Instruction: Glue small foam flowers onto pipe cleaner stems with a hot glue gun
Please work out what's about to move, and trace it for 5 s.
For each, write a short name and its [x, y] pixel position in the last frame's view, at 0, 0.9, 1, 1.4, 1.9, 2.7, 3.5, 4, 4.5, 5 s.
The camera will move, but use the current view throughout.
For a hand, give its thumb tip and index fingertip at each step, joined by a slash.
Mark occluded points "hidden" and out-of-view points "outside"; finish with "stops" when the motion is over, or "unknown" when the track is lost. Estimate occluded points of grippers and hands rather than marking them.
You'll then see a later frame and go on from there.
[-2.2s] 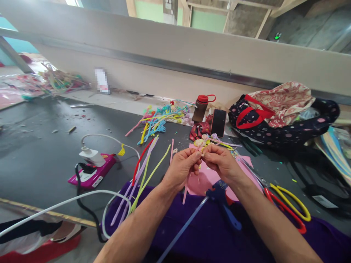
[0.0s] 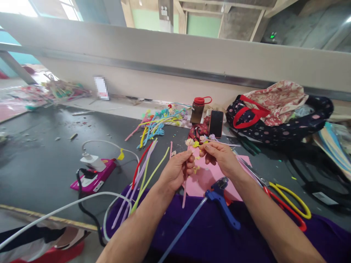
pink pipe cleaner stem with cream foam flower: [186, 175] [186, 178] [185, 178] [180, 183] [185, 179] [186, 185] [185, 179] stops
blue hot glue gun: [218, 194] [218, 194] [218, 194] [218, 194] [218, 194] [219, 196] [227, 176] stops
right hand: [206, 147]/[201, 150] [202, 155]/[201, 156] [204, 153]/[204, 154] [206, 154]/[205, 155] [200, 157]/[198, 159] [224, 206]/[227, 201] [230, 189]/[214, 178] [227, 194]/[215, 185] [226, 190]/[215, 178] [225, 192]/[217, 185]

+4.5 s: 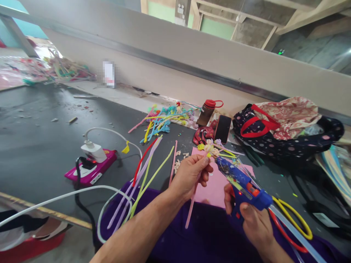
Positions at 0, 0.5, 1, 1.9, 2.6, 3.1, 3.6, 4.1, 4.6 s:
pink pipe cleaner stem with cream foam flower: [196, 183] [197, 183] [197, 183] [197, 183] [197, 183] [197, 183] [188, 176] [197, 187] [200, 184]
blue hot glue gun: [243, 188] [242, 186] [242, 185] [241, 186] [241, 186] [241, 186] [236, 199] [219, 202] [219, 202]
left hand: [211, 157]/[209, 165] [212, 158]/[209, 167] [211, 157]/[209, 166] [211, 158]/[209, 166] [212, 158]/[209, 166] [212, 158]/[209, 166] [201, 149]/[199, 159] [215, 163]/[212, 172] [216, 163]/[215, 173]
right hand: [241, 201]/[227, 186] [239, 203]/[227, 194] [238, 201]/[227, 196] [237, 202]/[228, 197] [237, 203]/[228, 196] [236, 203]/[229, 204] [233, 213]/[237, 206] [236, 197]/[232, 190] [221, 170]/[217, 169]

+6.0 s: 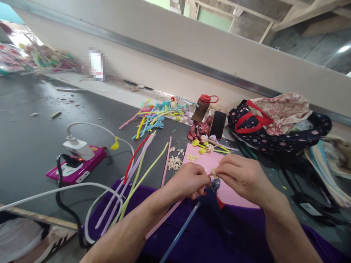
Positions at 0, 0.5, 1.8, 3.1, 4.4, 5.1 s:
pink pipe cleaner stem with cream foam flower: [181, 200] [180, 201] [180, 199] [183, 197] [185, 195] [190, 188]
left hand: [209, 182]/[208, 186] [208, 182]/[208, 187] [209, 178]/[209, 184] [210, 176]/[210, 181] [212, 176]/[213, 182] [211, 166]/[211, 173]
right hand: [220, 174]/[217, 176] [220, 174]/[217, 177] [223, 173]/[216, 170] [221, 170]/[216, 170] [222, 168]/[217, 168] [229, 163]/[223, 153]

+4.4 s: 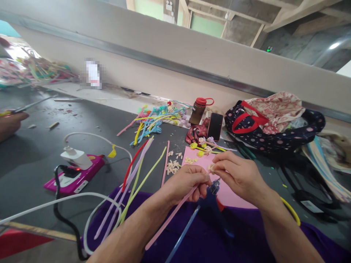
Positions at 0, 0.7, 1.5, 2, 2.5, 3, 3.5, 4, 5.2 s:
pink pipe cleaner stem with cream foam flower: [184, 200] [188, 193] [192, 191] [191, 193] [198, 186] [198, 187] [198, 185] [197, 183] [189, 187]
left hand: [210, 179]/[211, 185] [208, 169]/[209, 176] [213, 173]/[210, 180] [214, 173]/[210, 181] [198, 159]/[205, 160] [203, 163]/[210, 162] [202, 162]/[201, 164] [201, 163]/[203, 164] [207, 172]/[207, 176]
right hand: [219, 170]/[214, 170] [226, 165]/[219, 156] [216, 171]/[211, 154] [215, 170]/[210, 154] [216, 166]/[212, 161] [199, 175]/[199, 180] [197, 175]/[197, 181] [203, 176]/[204, 182] [214, 170]/[215, 166]

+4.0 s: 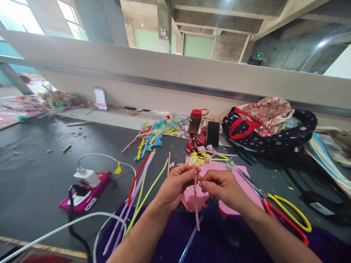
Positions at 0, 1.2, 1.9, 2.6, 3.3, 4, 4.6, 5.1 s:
pink pipe cleaner stem with cream foam flower: [196, 191] [187, 196] [190, 196] [189, 194] [182, 191] [167, 185] [163, 192] [183, 193]
left hand: [197, 172]/[199, 172] [204, 180]/[205, 184] [209, 187]/[207, 188] [206, 183]/[205, 186] [196, 173]/[195, 177] [182, 160]/[181, 164] [182, 160]/[181, 166] [189, 164]/[191, 169]
right hand: [201, 185]/[203, 190] [209, 178]/[211, 173] [217, 174]/[212, 173] [218, 171]/[211, 169] [212, 169]/[208, 171] [195, 176]/[193, 177] [182, 169]/[184, 171] [200, 166]/[199, 168]

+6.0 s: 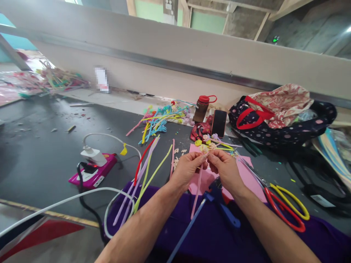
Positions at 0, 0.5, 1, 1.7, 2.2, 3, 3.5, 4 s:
pink pipe cleaner stem with cream foam flower: [199, 181] [200, 184] [198, 188] [200, 186] [190, 194] [193, 190] [192, 190] [195, 191]
left hand: [207, 155]/[207, 163] [213, 161]/[210, 170] [217, 167]/[212, 174] [217, 168]/[210, 175] [219, 171]/[210, 178] [218, 165]/[212, 172] stops
right hand: [209, 155]/[209, 160] [215, 164]/[214, 167] [218, 171]/[218, 173] [219, 171]/[219, 174] [220, 175]/[220, 176] [218, 168]/[219, 171] stops

